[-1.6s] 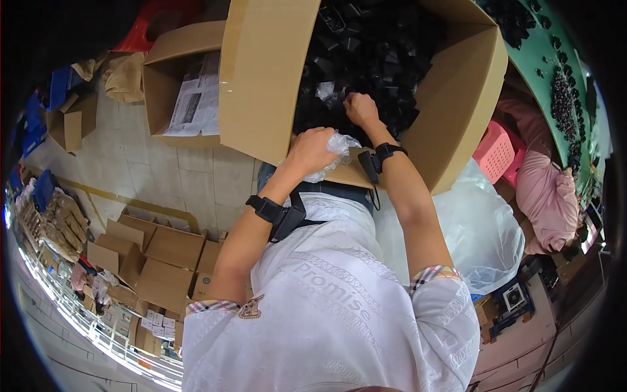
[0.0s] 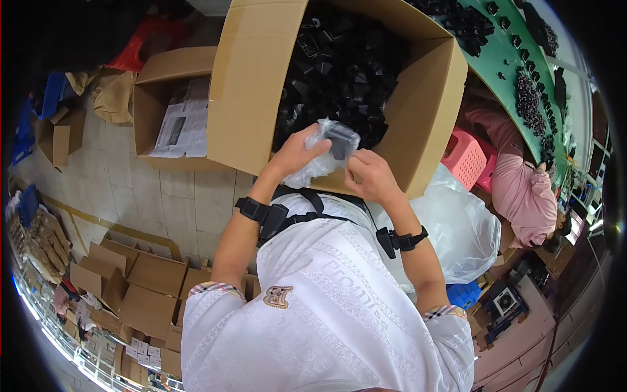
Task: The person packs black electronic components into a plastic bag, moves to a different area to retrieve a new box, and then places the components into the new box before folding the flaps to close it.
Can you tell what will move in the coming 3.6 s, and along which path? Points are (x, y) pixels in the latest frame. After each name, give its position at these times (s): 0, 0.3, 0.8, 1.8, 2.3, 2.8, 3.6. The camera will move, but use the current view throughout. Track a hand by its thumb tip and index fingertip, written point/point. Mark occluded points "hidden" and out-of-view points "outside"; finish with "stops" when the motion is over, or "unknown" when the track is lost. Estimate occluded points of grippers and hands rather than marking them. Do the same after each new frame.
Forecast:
bunch of clear plastic wrappers: (313, 162) (309, 164) (323, 172) (317, 159) (318, 173) (308, 186) (305, 191)
black plastic component: (340, 139) (335, 157) hidden hidden hidden hidden hidden
left hand: (330, 140)/(329, 135) (326, 138)/(317, 147) (325, 163)/(314, 168) (320, 150)/(306, 149) (314, 156)/(311, 162) (305, 172)/(302, 171) (305, 176)/(305, 175)
right hand: (351, 172)/(355, 170) (349, 183)/(354, 182) (312, 110)/(314, 108) (337, 149)/(344, 147) (335, 157)/(341, 157) (305, 101)/(305, 98) (298, 123)/(302, 114)

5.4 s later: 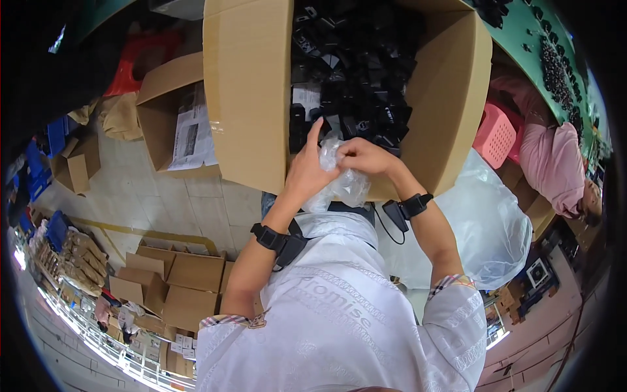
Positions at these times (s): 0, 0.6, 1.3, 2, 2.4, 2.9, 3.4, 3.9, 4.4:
bunch of clear plastic wrappers: (340, 179) (304, 188) (312, 191) (316, 179) (320, 195) (320, 194) (324, 192) (321, 212) (314, 218)
left hand: (339, 162)/(327, 137) (318, 173)/(317, 161) (319, 182)/(320, 168) (328, 162)/(320, 146) (330, 174)/(321, 159) (327, 181)/(322, 171) (340, 205)/(334, 174) (314, 216)/(324, 198) (304, 226)/(319, 211)
right hand: (342, 162)/(345, 166) (304, 82)/(303, 83) (317, 79)/(321, 85) (332, 134)/(331, 139) (318, 79)/(314, 83) (325, 75)/(327, 80) (320, 81)/(327, 82) (318, 83)/(320, 89) (318, 72)/(320, 77)

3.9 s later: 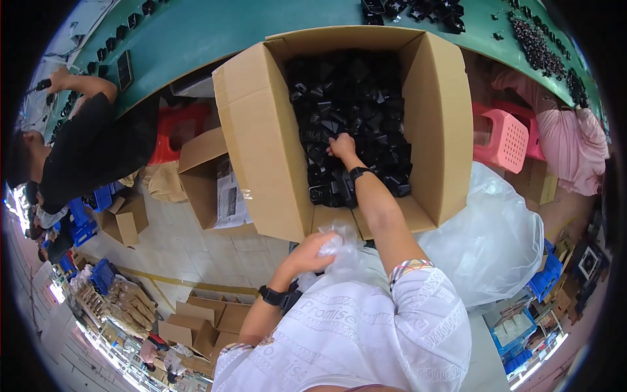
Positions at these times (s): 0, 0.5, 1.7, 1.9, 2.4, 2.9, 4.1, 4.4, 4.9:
bunch of clear plastic wrappers: (339, 253) (334, 259) (408, 154) (528, 227) hidden hidden hidden hidden hidden
large translucent plastic sack: (487, 237) (487, 237) (487, 237) (487, 237) (487, 237) (468, 219) (442, 271) stops
left hand: (334, 257)/(340, 241) (326, 266)/(338, 253) (404, 178)/(409, 155) (509, 248)/(531, 240) (469, 266)/(477, 253) (419, 246)/(428, 246) (353, 254)/(352, 250) (379, 267)/(381, 263) (445, 256)/(442, 255)
right hand: (329, 140)/(332, 145) (327, 131)/(330, 134) (408, 165)/(396, 148) (520, 241)/(524, 217) (464, 243)/(476, 243) (436, 218)/(436, 207) (347, 301)/(343, 300) (345, 317)/(343, 314) (399, 317)/(398, 314)

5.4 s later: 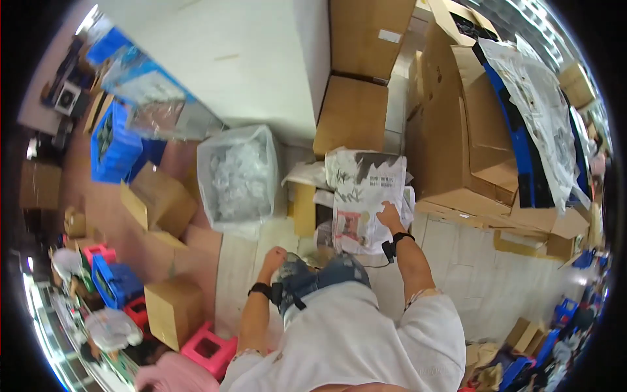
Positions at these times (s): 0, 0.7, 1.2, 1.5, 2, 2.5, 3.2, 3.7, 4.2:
open carton of crumpled newspapers: (353, 206) (362, 211) (372, 245) (392, 257) (407, 259) stops
printed newspaper sheet: hidden (328, 178) (341, 205) (349, 225) (369, 235) (382, 228) (380, 215) (376, 196) (376, 196)
taped cardboard box of wrapped parts: (351, 116) (351, 116) (351, 116) (351, 116) (351, 116) (351, 116) (351, 116) (357, 115) (359, 129)
left hand: (284, 251)/(284, 252) (320, 219)/(312, 209) (325, 259)/(327, 253) (344, 292)/(348, 287) (337, 289)/(342, 287) (340, 260)/(346, 253) (353, 196)/(351, 197) (314, 149)/(308, 149) (323, 150)/(322, 151)
right hand: (378, 214)/(382, 205) (362, 202)/(374, 196) (361, 246)/(365, 241) (359, 266)/(367, 261) (351, 271)/(359, 270) (361, 233)/(362, 236) (362, 204)/(363, 209) (375, 146)/(385, 156) (372, 162)/(384, 173)

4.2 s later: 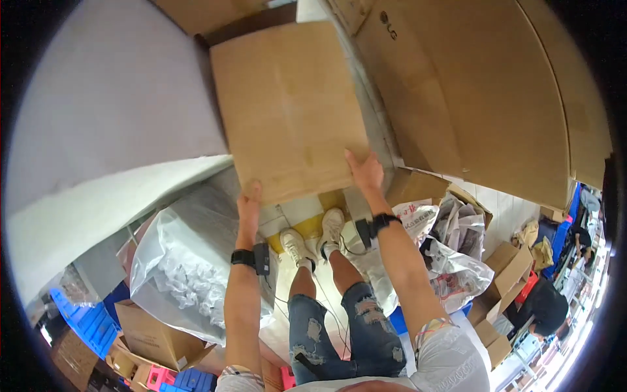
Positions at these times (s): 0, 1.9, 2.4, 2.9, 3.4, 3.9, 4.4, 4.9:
taped cardboard box of wrapped parts: (289, 110) (348, 154) (371, 164) (310, 300) (223, 380) outside outside outside
left hand: (257, 187)/(256, 184) (301, 254)/(305, 250) (324, 254)/(331, 245) (282, 368)/(288, 353) outside outside outside outside
right hand: (345, 153)/(369, 153) (347, 60)/(358, 48) (362, 65)/(368, 64) (388, 257)/(372, 204) outside/(202, 377) outside outside outside

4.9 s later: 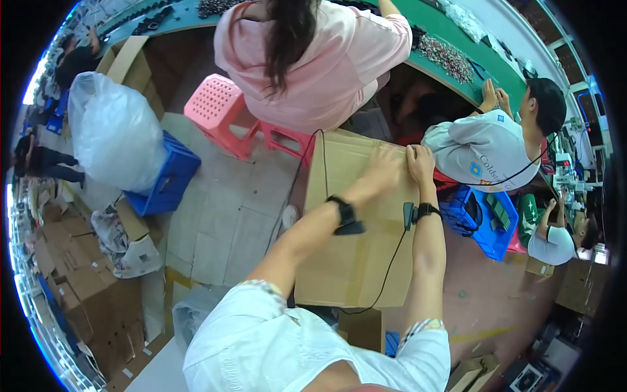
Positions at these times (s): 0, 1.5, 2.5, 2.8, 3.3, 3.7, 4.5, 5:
taped cardboard box of wrapped parts: (359, 220) (388, 202) (388, 202) (388, 202) (402, 199) (391, 204) (391, 200) (384, 199)
left hand: (396, 169)/(397, 155) (345, 200)/(335, 178) (352, 202)/(342, 179) (387, 204)/(397, 197) (398, 229)/(397, 225) (350, 282)/(355, 270) (338, 254)/(340, 240) (313, 260)/(323, 244)
right hand: (410, 148)/(415, 147) (402, 154)/(406, 162) (399, 210)/(401, 221) (380, 267)/(384, 278) (407, 249)/(410, 245) (390, 228)/(408, 219) (378, 251)/(404, 259) (374, 259)/(399, 251)

